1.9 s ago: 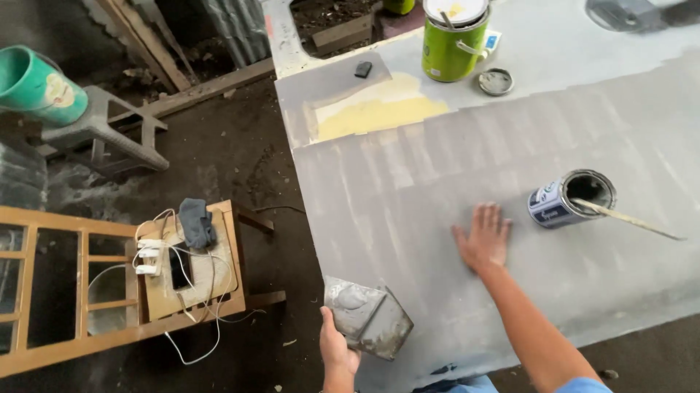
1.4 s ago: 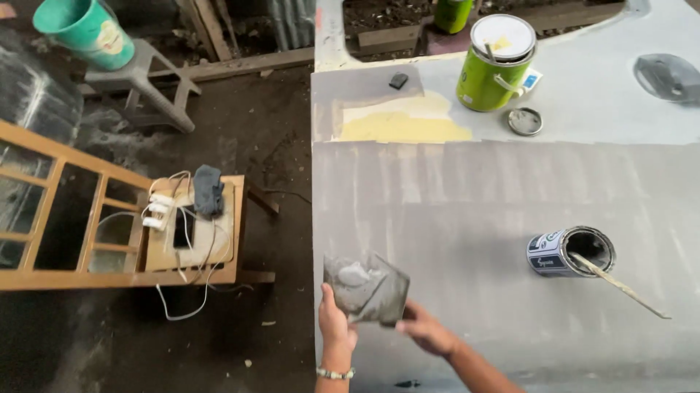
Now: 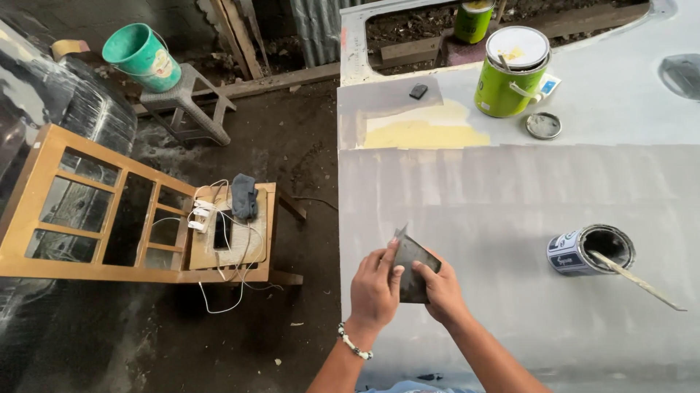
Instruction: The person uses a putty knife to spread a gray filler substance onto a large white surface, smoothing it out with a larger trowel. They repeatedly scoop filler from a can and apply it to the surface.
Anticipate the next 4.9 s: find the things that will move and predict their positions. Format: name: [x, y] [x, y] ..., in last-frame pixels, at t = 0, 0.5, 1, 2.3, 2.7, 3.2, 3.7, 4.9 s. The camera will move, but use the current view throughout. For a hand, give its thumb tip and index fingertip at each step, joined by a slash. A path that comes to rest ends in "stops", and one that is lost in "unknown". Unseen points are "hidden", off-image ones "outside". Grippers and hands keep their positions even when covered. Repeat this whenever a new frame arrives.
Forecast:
metal scraper blade coated with gray filler: [397, 242] [386, 277] [371, 263] [394, 246] [379, 224] [373, 182] [371, 181] [367, 240]
dark metal putty spreader: [416, 269] [428, 234] [410, 241] [422, 244] [420, 166] [392, 133] [387, 136] [389, 184]
left hand: [401, 264]/[396, 239] [372, 276]/[382, 283] [337, 261]/[359, 252] [399, 261]/[392, 246] [367, 221]/[372, 221] [369, 185]/[364, 181] [368, 188]/[356, 181] [362, 248]/[352, 237]
right hand: [416, 264]/[410, 247] [438, 232]/[432, 215] [422, 250]/[414, 231] [427, 238]/[421, 230] [423, 162]/[421, 154] [400, 135]/[392, 133] [398, 139]/[388, 136] [403, 191]/[392, 185]

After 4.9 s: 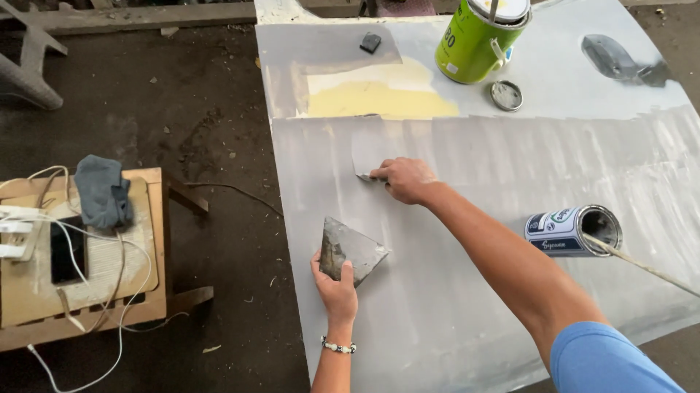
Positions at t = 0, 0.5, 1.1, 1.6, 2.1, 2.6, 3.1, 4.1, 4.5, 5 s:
metal scraper blade coated with gray filler: [350, 251] [360, 292] [364, 347] [360, 379] outside outside outside outside [346, 323] [329, 238]
dark metal putty spreader: [370, 177] [383, 227] [404, 307] [423, 366] outside outside outside outside [419, 277] [380, 128]
left hand: [346, 262]/[328, 248] [356, 306]/[335, 290] [361, 360]/[337, 342] [356, 392]/[334, 375] outside/[335, 391] outside outside outside [338, 339]/[324, 318] [322, 248]/[313, 231]
right hand: [390, 185]/[373, 177] [402, 237]/[384, 227] [422, 319]/[403, 306] [437, 380]/[418, 364] outside outside outside outside [442, 291]/[419, 277] [398, 137]/[382, 129]

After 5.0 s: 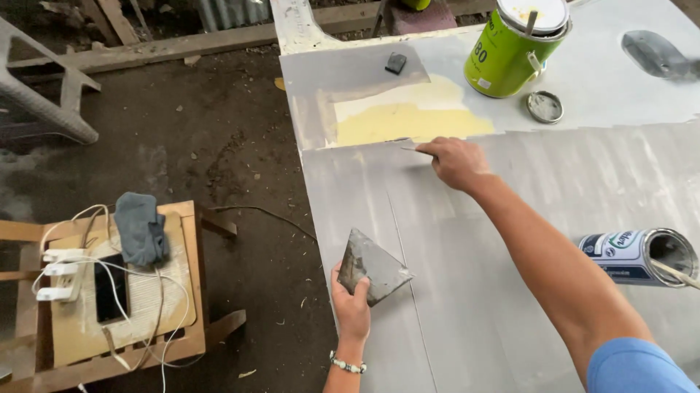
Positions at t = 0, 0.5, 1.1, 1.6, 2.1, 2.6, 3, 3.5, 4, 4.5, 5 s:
metal scraper blade coated with gray filler: [372, 267] [371, 265] [371, 266] [371, 266] [372, 266] [372, 267] [370, 271] [384, 294] [400, 337] [430, 387] outside
dark metal putty spreader: [417, 150] [406, 132] [426, 131] [425, 134] [429, 123] [428, 126] [427, 136] [438, 169] [449, 214] [470, 278] [499, 350]
left hand: [365, 279]/[354, 260] [363, 275]/[353, 256] [362, 276]/[352, 258] [361, 275]/[350, 255] [363, 275]/[354, 256] [362, 277]/[352, 256] [361, 282]/[352, 261] [375, 304]/[365, 282] [391, 351]/[377, 323] outside/[406, 374] outside
right hand: [438, 159]/[419, 151] [423, 135]/[407, 131] [451, 136]/[432, 132] [445, 146]/[427, 140] [446, 127]/[431, 121] [448, 131]/[430, 126] [443, 154]/[428, 144] [455, 178]/[437, 169] [473, 222]/[450, 213] [496, 288]/[469, 277] [517, 366]/[496, 350]

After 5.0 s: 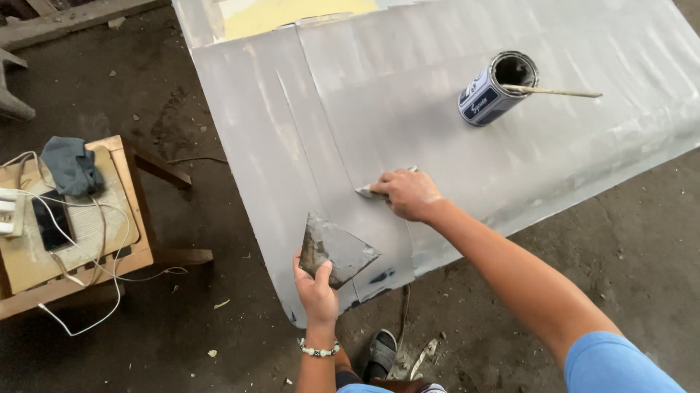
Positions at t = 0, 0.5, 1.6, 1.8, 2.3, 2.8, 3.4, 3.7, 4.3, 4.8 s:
metal scraper blade coated with gray filler: [335, 250] [348, 270] [334, 286] [316, 268] [265, 190] [251, 163] [250, 160] [248, 150] [242, 121] [244, 156]
dark metal putty spreader: [374, 189] [405, 232] [413, 254] [381, 206] [282, 60] [242, 31] [235, 29] [240, 33] [243, 54] [251, 92]
left hand: [326, 263]/[314, 245] [337, 284]/[325, 264] [324, 297]/[315, 282] [305, 280]/[299, 264] [256, 199]/[251, 186] [240, 170]/[239, 159] [242, 168]/[232, 156] [241, 158]/[227, 146] [235, 130]/[217, 116] [238, 165]/[218, 150]
right hand: [389, 198]/[373, 190] [416, 249]/[397, 234] [435, 272]/[413, 249] [403, 217]/[381, 202] [303, 63]/[282, 58] [259, 32]/[246, 31] [255, 29]/[239, 28] [257, 38]/[241, 34] [260, 54]/[245, 52] [271, 92]/[256, 92]

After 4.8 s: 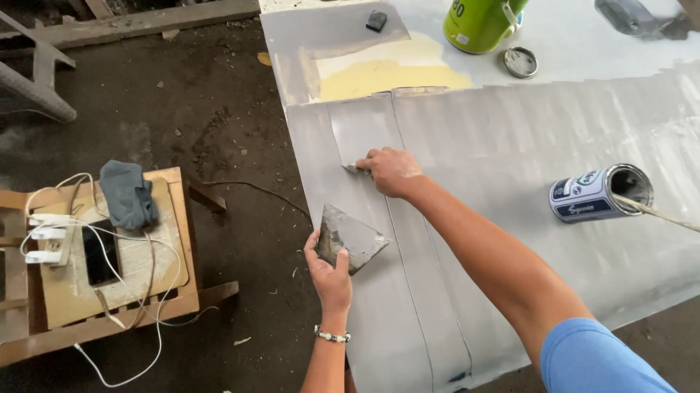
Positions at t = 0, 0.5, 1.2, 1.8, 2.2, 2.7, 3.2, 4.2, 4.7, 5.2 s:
metal scraper blade coated with gray filler: [349, 240] [364, 303] [386, 374] outside outside [449, 365] [463, 244] [462, 157] [461, 187] [483, 235]
dark metal putty spreader: [355, 167] [390, 252] [446, 353] outside outside [542, 280] [488, 122] [459, 100] [467, 138] [486, 196]
left hand: [344, 250]/[320, 229] [359, 314]/[330, 292] [378, 391]/[349, 366] outside/[366, 391] outside [442, 378]/[413, 349] [459, 253]/[434, 233] [456, 164]/[433, 145] [455, 195]/[430, 176] [476, 244]/[450, 222]
right hand: [379, 171]/[358, 166] [410, 261]/[388, 250] [452, 371]/[430, 355] outside outside [553, 294]/[545, 271] [510, 130]/[486, 120] [481, 106]/[459, 100] [487, 141]/[465, 135] [507, 204]/[484, 194]

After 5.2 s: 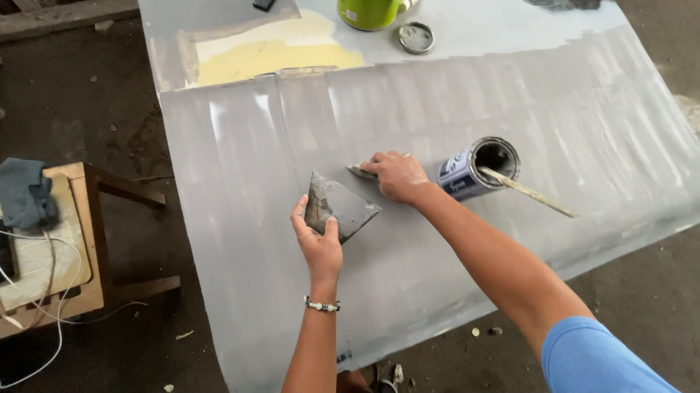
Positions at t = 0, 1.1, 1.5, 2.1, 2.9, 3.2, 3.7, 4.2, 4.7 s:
metal scraper blade coated with gray filler: [339, 207] [369, 327] [378, 349] outside [382, 389] [340, 286] [299, 199] [301, 138] [291, 126]
dark metal putty spreader: [363, 170] [434, 318] [442, 361] outside [475, 384] [399, 334] [346, 92] [319, 70] [311, 64]
left hand: [330, 216]/[305, 195] [362, 341]/[335, 317] [371, 363]/[342, 337] outside outside/[337, 377] [327, 296]/[302, 273] [284, 204]/[264, 190] [292, 146]/[271, 134] [282, 135]/[261, 122]
right hand: [382, 177]/[362, 169] [438, 336]/[418, 316] [445, 377]/[429, 361] outside outside/[481, 362] [418, 316]/[408, 303] [353, 96]/[339, 89] [335, 71]/[322, 71] [329, 68]/[314, 66]

